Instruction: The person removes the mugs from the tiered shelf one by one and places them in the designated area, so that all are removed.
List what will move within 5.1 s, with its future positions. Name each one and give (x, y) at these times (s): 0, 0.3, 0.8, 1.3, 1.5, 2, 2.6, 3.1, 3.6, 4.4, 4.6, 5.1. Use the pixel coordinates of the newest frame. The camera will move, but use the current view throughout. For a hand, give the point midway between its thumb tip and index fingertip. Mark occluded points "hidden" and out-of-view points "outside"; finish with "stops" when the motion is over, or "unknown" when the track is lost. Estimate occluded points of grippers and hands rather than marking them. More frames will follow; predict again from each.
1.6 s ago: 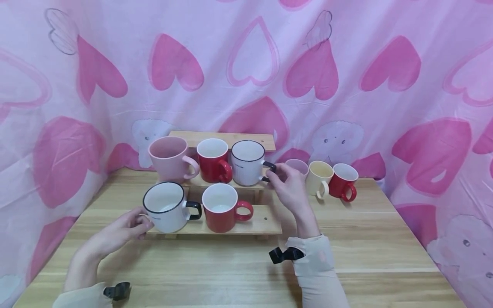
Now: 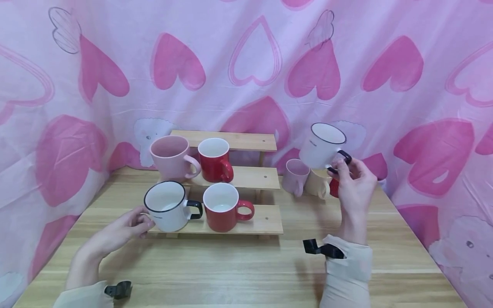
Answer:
white mug with black rim and handle: (322, 146) (349, 146) (388, 155) (393, 167) (389, 173) (382, 180) (375, 182) stops
right hand: (340, 159) (366, 161) (406, 168) (410, 180) (408, 185) (396, 192) (387, 194) (383, 194) (382, 194) (380, 196) (379, 196) (386, 198)

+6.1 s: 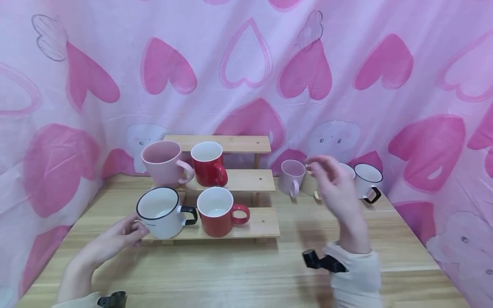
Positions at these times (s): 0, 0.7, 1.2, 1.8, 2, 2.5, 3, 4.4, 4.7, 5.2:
slim dark red mug: (208, 163) (208, 163) (207, 163) (207, 162) (207, 162) (212, 161) (234, 151) (308, 190) (304, 198) (305, 203)
right hand: (311, 163) (225, 176) (214, 180) (215, 176) (216, 175) (222, 171) (245, 167) (310, 210) (307, 216) (308, 222)

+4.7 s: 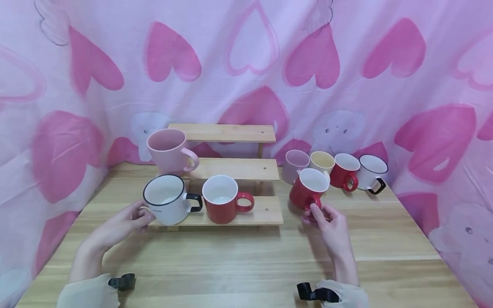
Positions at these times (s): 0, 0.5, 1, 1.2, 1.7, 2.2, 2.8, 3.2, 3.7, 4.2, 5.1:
slim dark red mug: (309, 189) (308, 194) (304, 195) (304, 195) (304, 196) (304, 196) (308, 200) stops
right hand: (311, 207) (312, 213) (308, 213) (307, 213) (307, 213) (306, 213) (322, 214) (327, 205) (303, 178) (231, 165) (181, 160)

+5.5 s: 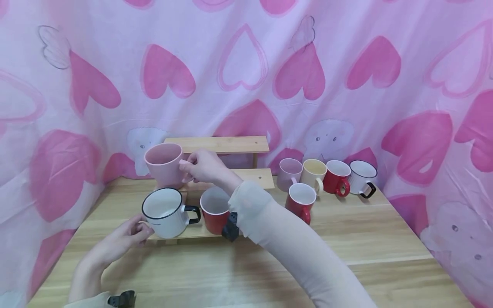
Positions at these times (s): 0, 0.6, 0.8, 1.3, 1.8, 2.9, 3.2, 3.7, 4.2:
large pink mug: (165, 164) (165, 155) (176, 146) (215, 140) (254, 148) (320, 169) (330, 176) (339, 182) (336, 193)
right hand: (180, 171) (183, 158) (193, 149) (231, 147) (270, 160) (337, 184) (345, 191) (353, 197) (348, 206)

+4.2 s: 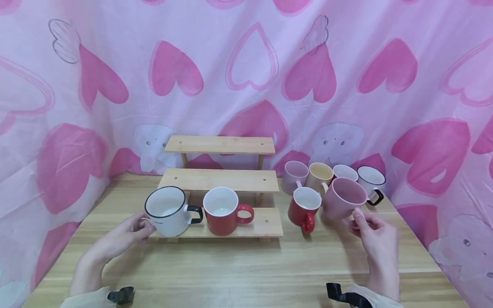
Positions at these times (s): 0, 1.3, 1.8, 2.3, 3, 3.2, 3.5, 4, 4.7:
large pink mug: (344, 199) (335, 206) stops
right hand: (355, 213) (344, 222) (346, 227) (362, 215) (293, 203) (270, 205) (254, 208) (241, 211) (244, 214)

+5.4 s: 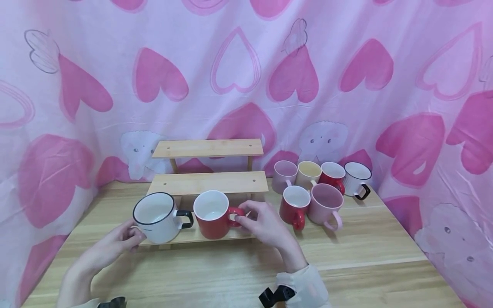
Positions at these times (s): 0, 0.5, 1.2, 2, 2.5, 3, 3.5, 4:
wide red mug: (212, 215) (217, 211) (239, 194) (290, 174) (332, 169) (361, 175) (372, 184) (369, 196)
right hand: (234, 218) (240, 215) (261, 202) (314, 188) (354, 188) (382, 191) (390, 199) (386, 211)

